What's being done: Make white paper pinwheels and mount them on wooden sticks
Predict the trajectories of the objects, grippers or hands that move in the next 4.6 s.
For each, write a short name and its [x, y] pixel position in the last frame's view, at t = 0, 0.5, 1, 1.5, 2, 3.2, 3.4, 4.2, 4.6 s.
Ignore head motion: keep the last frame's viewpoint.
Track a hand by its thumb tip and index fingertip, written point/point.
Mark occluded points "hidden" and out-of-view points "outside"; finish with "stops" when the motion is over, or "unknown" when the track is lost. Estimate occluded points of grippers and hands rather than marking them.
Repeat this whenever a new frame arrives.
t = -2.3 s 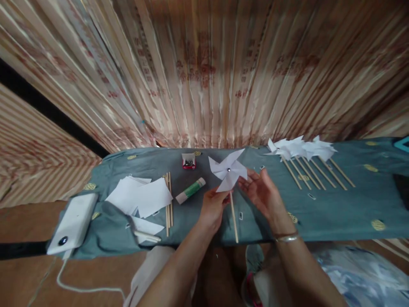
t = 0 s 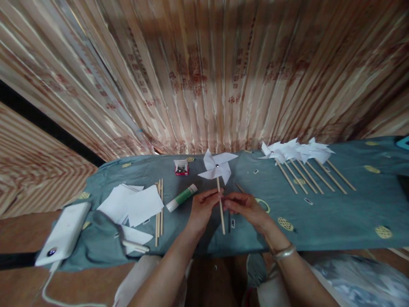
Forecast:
white paper pinwheel on a wooden stick: [217, 170] [234, 180] [234, 179] [231, 181] [229, 179] stops
left hand: [225, 194]/[223, 191] [234, 206]/[232, 202] [235, 206]/[233, 201] [233, 205]/[231, 200] stops
right hand: [226, 200]/[224, 201] [245, 181]/[244, 182] [244, 182]/[241, 180] [239, 187]/[237, 186] [246, 183]/[244, 186] [244, 181]/[242, 179] [244, 182]/[244, 182] [236, 189]/[235, 193] [237, 189]/[235, 195]

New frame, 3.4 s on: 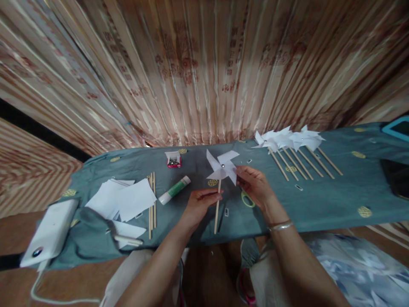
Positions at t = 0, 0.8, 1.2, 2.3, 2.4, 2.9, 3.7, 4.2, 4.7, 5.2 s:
white paper pinwheel on a wooden stick: [222, 170] [222, 169] [221, 168] [230, 177] [230, 177] [227, 174] [223, 171] [221, 169] [219, 167] [226, 172]
left hand: [224, 194]/[223, 191] [223, 194]/[223, 190] [224, 194]/[223, 190] [230, 206]/[231, 202] [230, 205]/[231, 202] [228, 201]/[229, 198] [226, 196]/[225, 194] [227, 197]/[225, 191] [225, 197]/[222, 190] [229, 202]/[227, 195]
right hand: [236, 171]/[236, 172] [228, 179]/[227, 183] [229, 179]/[228, 185] [243, 163]/[234, 160] [243, 163]/[234, 160] [240, 167]/[236, 160] [236, 172]/[234, 166] [234, 175]/[232, 168] [241, 172]/[237, 171] [243, 167]/[244, 161]

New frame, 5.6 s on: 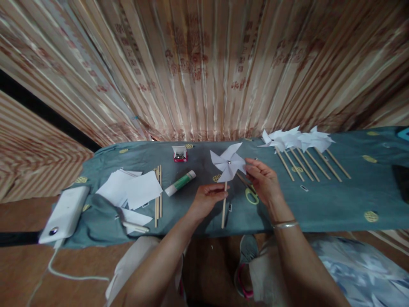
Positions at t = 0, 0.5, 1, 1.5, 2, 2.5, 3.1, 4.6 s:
left hand: [232, 194]/[230, 187] [228, 191]/[226, 184] [226, 191]/[225, 183] [228, 191]/[226, 184] [235, 199]/[232, 193] [236, 203]/[235, 197] [234, 200]/[233, 194] [230, 196]/[228, 189]
right hand: [245, 167]/[247, 161] [238, 171]/[238, 165] [231, 175]/[232, 168] [228, 176]/[229, 172] [256, 155]/[239, 163] [246, 161]/[242, 163] [242, 165]/[236, 165] [242, 166]/[242, 163]

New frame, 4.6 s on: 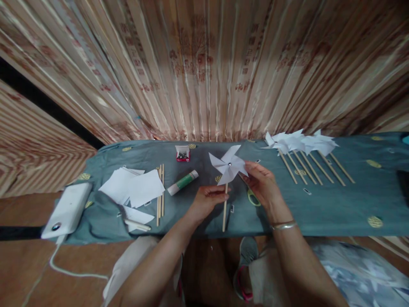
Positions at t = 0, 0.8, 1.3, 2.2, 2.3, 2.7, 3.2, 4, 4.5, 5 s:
white paper pinwheel on a wooden stick: [229, 168] [227, 166] [226, 165] [238, 175] [239, 175] [237, 176] [234, 173] [234, 173] [234, 174] [236, 178]
left hand: [233, 197]/[231, 190] [231, 195]/[230, 188] [232, 195]/[230, 188] [240, 206]/[239, 200] [241, 208]/[240, 202] [242, 209]/[240, 203] [240, 205]/[238, 199] [239, 205]/[238, 200] [239, 206]/[237, 201] [241, 210]/[239, 204]
right hand: [246, 167]/[245, 164] [240, 173]/[241, 169] [233, 178]/[234, 174] [268, 156]/[241, 166] [267, 156]/[243, 165] [256, 163]/[245, 165] [253, 167]/[243, 165] [249, 165]/[242, 161] [250, 162]/[240, 161] [261, 155]/[243, 161]

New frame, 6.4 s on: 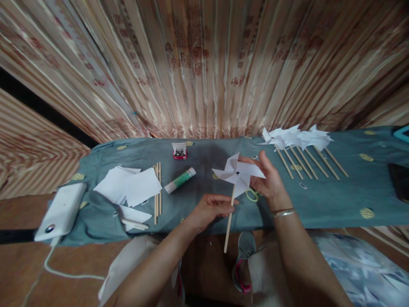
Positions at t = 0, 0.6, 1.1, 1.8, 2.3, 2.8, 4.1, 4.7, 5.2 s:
white paper pinwheel on a wooden stick: [237, 177] [237, 177] [230, 171] [226, 169] [224, 166] [220, 164] [215, 160] [215, 160] [235, 174]
left hand: [239, 210]/[239, 204] [239, 210]/[238, 205] [235, 203]/[234, 197] [232, 199]/[229, 193] [229, 196]/[227, 188] [225, 192]/[224, 186] [226, 187]/[225, 182] [223, 188]/[222, 182] [236, 206]/[234, 199]
right hand: [260, 150]/[238, 160] [251, 160]/[242, 159] [250, 160]/[239, 157] [245, 158]/[238, 159] [239, 162]/[239, 163] [236, 163]/[238, 166] [223, 175]/[223, 174] [232, 167]/[227, 171] [250, 154]/[237, 159]

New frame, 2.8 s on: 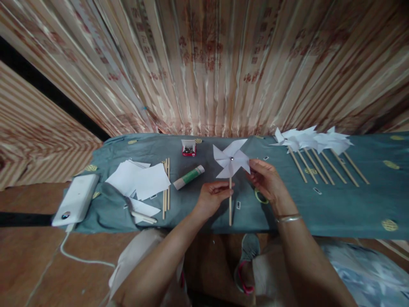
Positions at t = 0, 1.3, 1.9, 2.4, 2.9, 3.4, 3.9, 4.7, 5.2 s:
white paper pinwheel on a wooden stick: [231, 163] [227, 158] [226, 159] [247, 174] [245, 172] [242, 171] [240, 168] [239, 167] [237, 165]
left hand: [236, 191]/[235, 185] [237, 187]/[235, 181] [234, 187]/[232, 181] [247, 206]/[244, 199] [246, 204]/[245, 198] [244, 203]/[243, 196] [244, 200]/[241, 193] [243, 199]/[241, 191] [240, 197]/[238, 189]
right hand: [249, 163]/[250, 165] [235, 173]/[234, 173] [245, 166]/[239, 170] [266, 153]/[250, 158] [257, 160]/[254, 159] [254, 161]/[249, 158] [253, 162]/[248, 157] [252, 164]/[251, 163] [247, 166]/[247, 160]

